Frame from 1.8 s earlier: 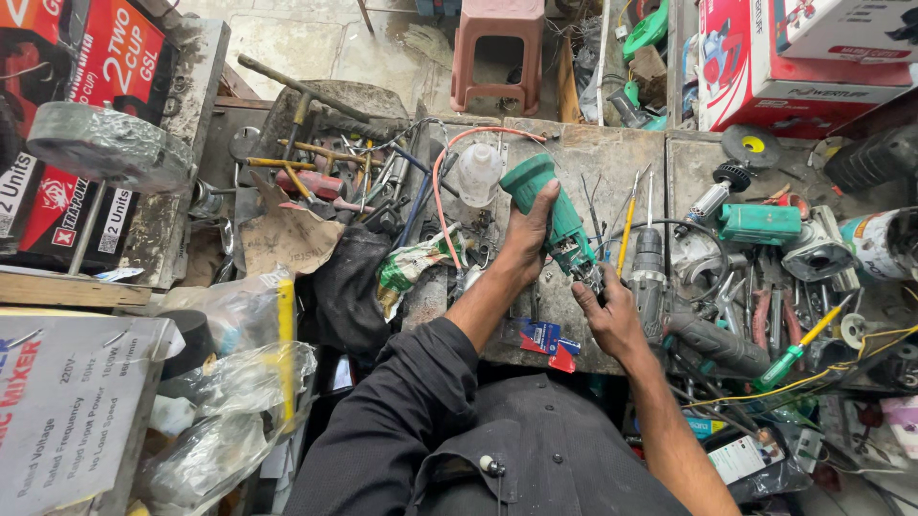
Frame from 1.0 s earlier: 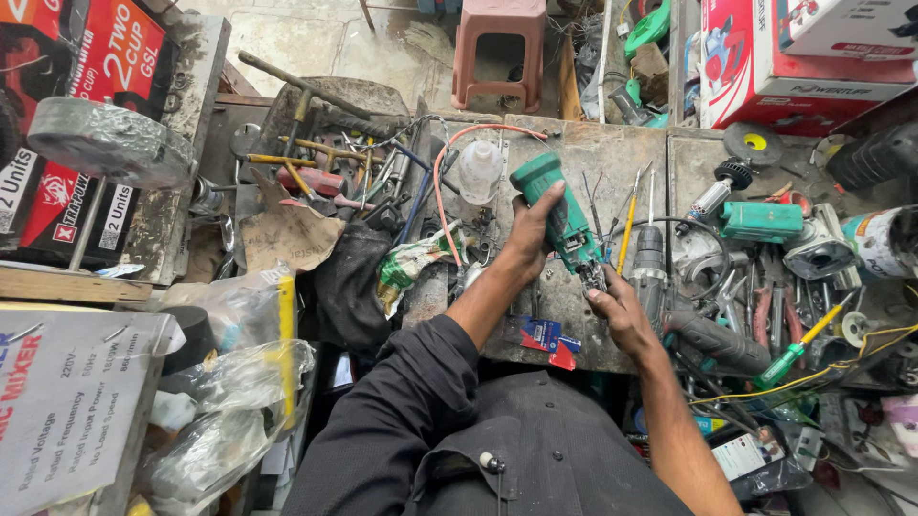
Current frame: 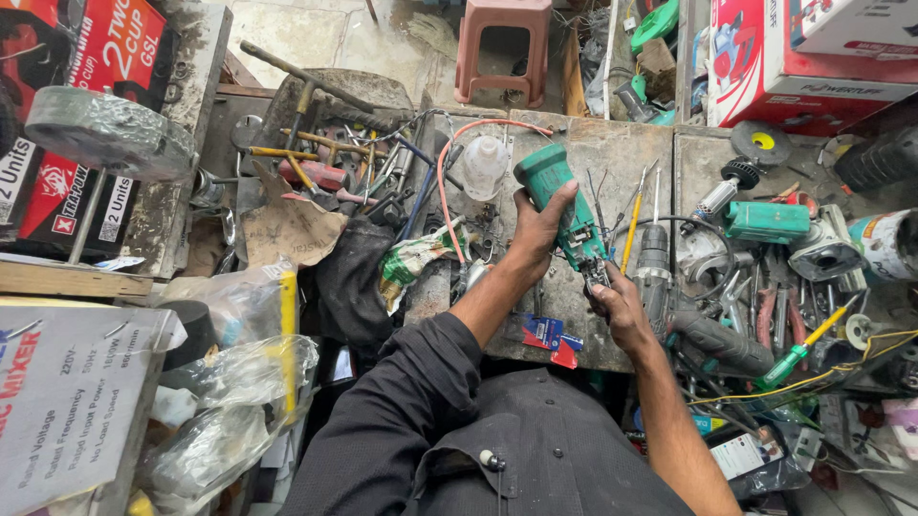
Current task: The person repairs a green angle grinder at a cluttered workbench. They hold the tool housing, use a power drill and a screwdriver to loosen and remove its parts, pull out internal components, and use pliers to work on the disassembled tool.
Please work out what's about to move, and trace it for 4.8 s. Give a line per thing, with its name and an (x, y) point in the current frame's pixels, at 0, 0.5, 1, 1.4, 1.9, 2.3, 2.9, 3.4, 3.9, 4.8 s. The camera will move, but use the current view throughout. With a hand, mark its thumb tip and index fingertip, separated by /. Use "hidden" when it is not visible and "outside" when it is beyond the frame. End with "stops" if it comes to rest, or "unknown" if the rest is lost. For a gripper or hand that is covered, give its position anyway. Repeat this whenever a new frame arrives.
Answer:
right hand: (598, 290)/(587, 268) (587, 290)/(585, 266) (583, 291)/(588, 267) (579, 290)/(585, 271) (570, 286)/(582, 269) (567, 280)/(578, 268) (569, 280)/(578, 270) (568, 274)/(579, 272) (574, 271)/(580, 268) (579, 263)/(587, 257)

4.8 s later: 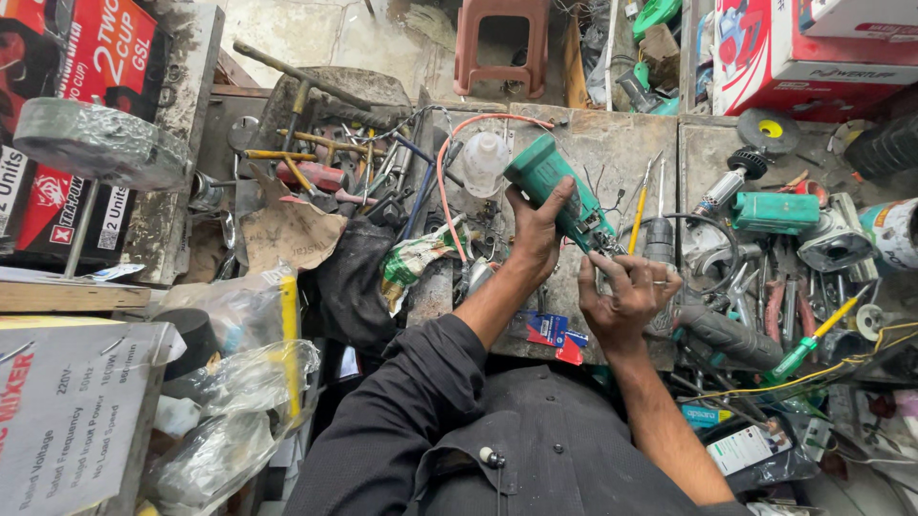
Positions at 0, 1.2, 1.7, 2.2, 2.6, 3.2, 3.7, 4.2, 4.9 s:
green angle grinder housing: (561, 196) (559, 201) (556, 211) stops
left hand: (568, 185)/(532, 175) (574, 189)/(540, 171) (559, 182)/(555, 176) (565, 186)/(568, 186) (566, 188)/(567, 186) (567, 187)/(568, 184) (579, 193)/(574, 183) (579, 195)/(561, 172) (578, 195)/(564, 174)
right hand: (586, 263)/(594, 257) (592, 264)/(604, 261) (602, 274)/(617, 257) (596, 270)/(596, 259) (591, 268)/(600, 254) (592, 265)/(600, 253) (593, 268)/(601, 259) (592, 265)/(597, 261) (587, 264)/(609, 253)

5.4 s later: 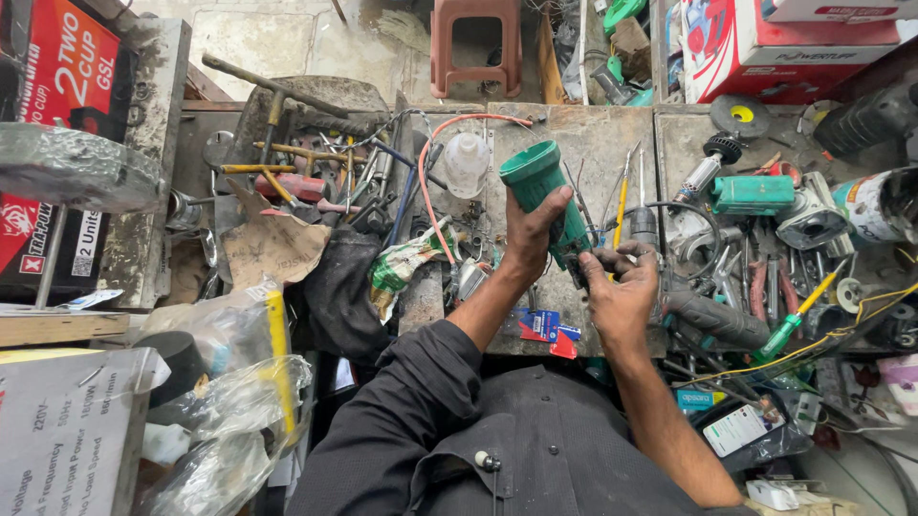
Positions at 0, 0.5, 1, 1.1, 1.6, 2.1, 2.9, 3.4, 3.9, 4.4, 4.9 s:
small blue screwdriver: (602, 247) (602, 247) (602, 247) (602, 247) (602, 247) (602, 247) (602, 247) (602, 247) (599, 232) (622, 273) (593, 280)
left hand: (566, 193)/(549, 168) (569, 195)/(545, 169) (581, 208)/(547, 175) (581, 206)/(546, 174) (575, 207)/(544, 178) (550, 190)/(532, 176) (556, 193)/(546, 176) (542, 182)/(531, 172) (553, 184)/(548, 178) stops
right hand: (584, 256)/(615, 244) (583, 254)/(602, 247) (589, 258)/(622, 269) (587, 261)/(620, 273) (592, 258)/(621, 270) (574, 263)/(580, 247) (581, 266)/(584, 254) (626, 253)/(633, 246) (599, 232)/(603, 222) (600, 262)/(604, 254) (577, 269)/(578, 255)

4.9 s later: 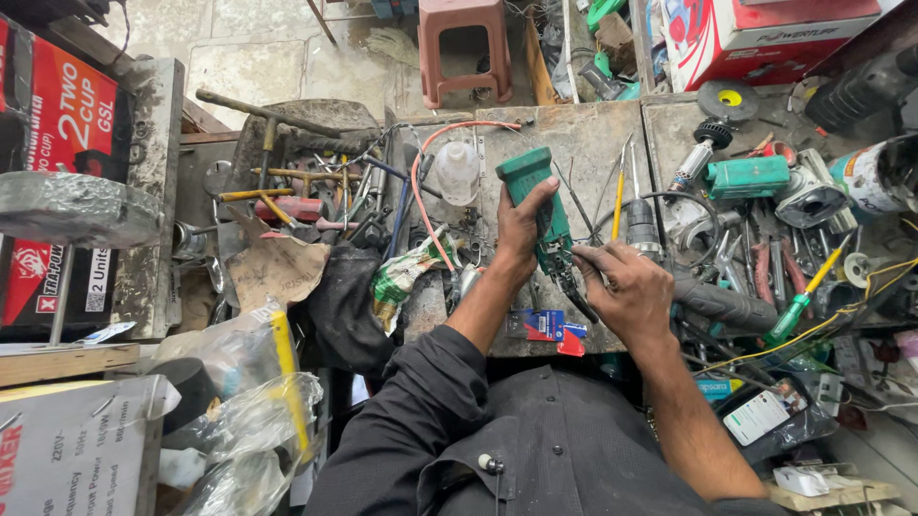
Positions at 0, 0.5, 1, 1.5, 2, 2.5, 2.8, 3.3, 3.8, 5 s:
small blue screwdriver: (591, 268) (586, 265) (585, 263) (589, 266) hidden hidden hidden (629, 275) hidden hidden
left hand: (552, 184)/(536, 171) (557, 185)/(541, 173) (559, 185)/(544, 173) (569, 192)/(552, 178) (543, 178)/(538, 175) (542, 175)/(538, 168) (550, 176)/(535, 169) (552, 178)/(549, 171) (553, 188)/(545, 171) (546, 192)/(564, 183)
right hand: (577, 260)/(577, 247) (576, 261)/(575, 248) (580, 263)/(572, 248) (588, 265)/(578, 253) (673, 229)/(668, 227) (643, 254)/(638, 253) (621, 260)/(618, 255) (611, 262)/(616, 252) (572, 279)/(581, 264) (588, 271)/(590, 260)

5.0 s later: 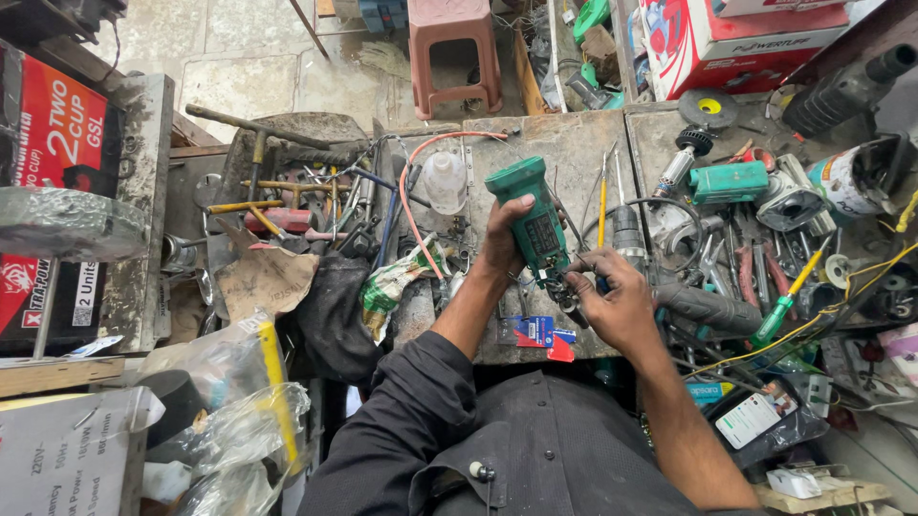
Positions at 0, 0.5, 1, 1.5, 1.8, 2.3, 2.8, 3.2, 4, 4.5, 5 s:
small blue screwdriver: hidden hidden hidden hidden hidden (591, 274) (590, 276) (594, 273) hidden hidden (616, 273)
left hand: (528, 200)/(547, 191) (533, 202)/(547, 190) (526, 194)/(538, 191) (529, 193)/(539, 193) (532, 193)/(540, 189) (529, 192)/(534, 188) (530, 192)/(535, 186) (538, 201)/(539, 186) (514, 194)/(543, 194) (517, 195)/(546, 196) (516, 184)/(528, 183)
right hand: (570, 277)/(572, 267) (573, 271)/(575, 266) (574, 269)/(579, 257) (578, 263)/(580, 255) (574, 270)/(573, 263) (573, 259)/(579, 254) (570, 256)/(577, 256) (573, 254)/(574, 258) (572, 262)/(577, 252) (568, 258)/(576, 246) (588, 255)/(591, 244)

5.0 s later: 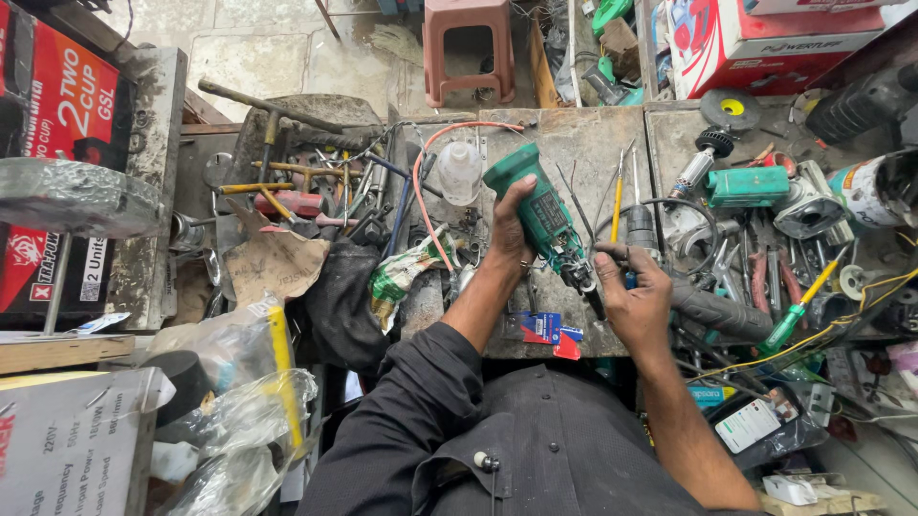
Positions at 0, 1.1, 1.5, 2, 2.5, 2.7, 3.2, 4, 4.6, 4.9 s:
green angle grinder housing: (539, 211) (533, 208) (536, 209) (546, 220) (547, 218) (549, 219) (554, 221) (545, 229) stops
small blue screwdriver: (627, 275) hidden hidden (628, 249) (630, 236) (630, 238) (628, 242) (616, 249) hidden hidden
left hand: (530, 179)/(542, 179) (526, 180)/(521, 167) (538, 181)/(515, 182) (545, 189)/(539, 198) (548, 200)/(477, 202) (549, 200)/(475, 204) (553, 205)/(500, 200) (578, 244)/(589, 236) (586, 238)/(584, 229) (587, 237)/(585, 229)
right hand: (600, 256)/(603, 245) (558, 276)/(572, 250) (587, 248)/(592, 238) (605, 231)/(607, 225) (610, 220)/(610, 217) (607, 224)/(606, 221) (605, 230)/(606, 224) (596, 245)/(597, 235) (576, 311)/(580, 291) (569, 307)/(562, 277)

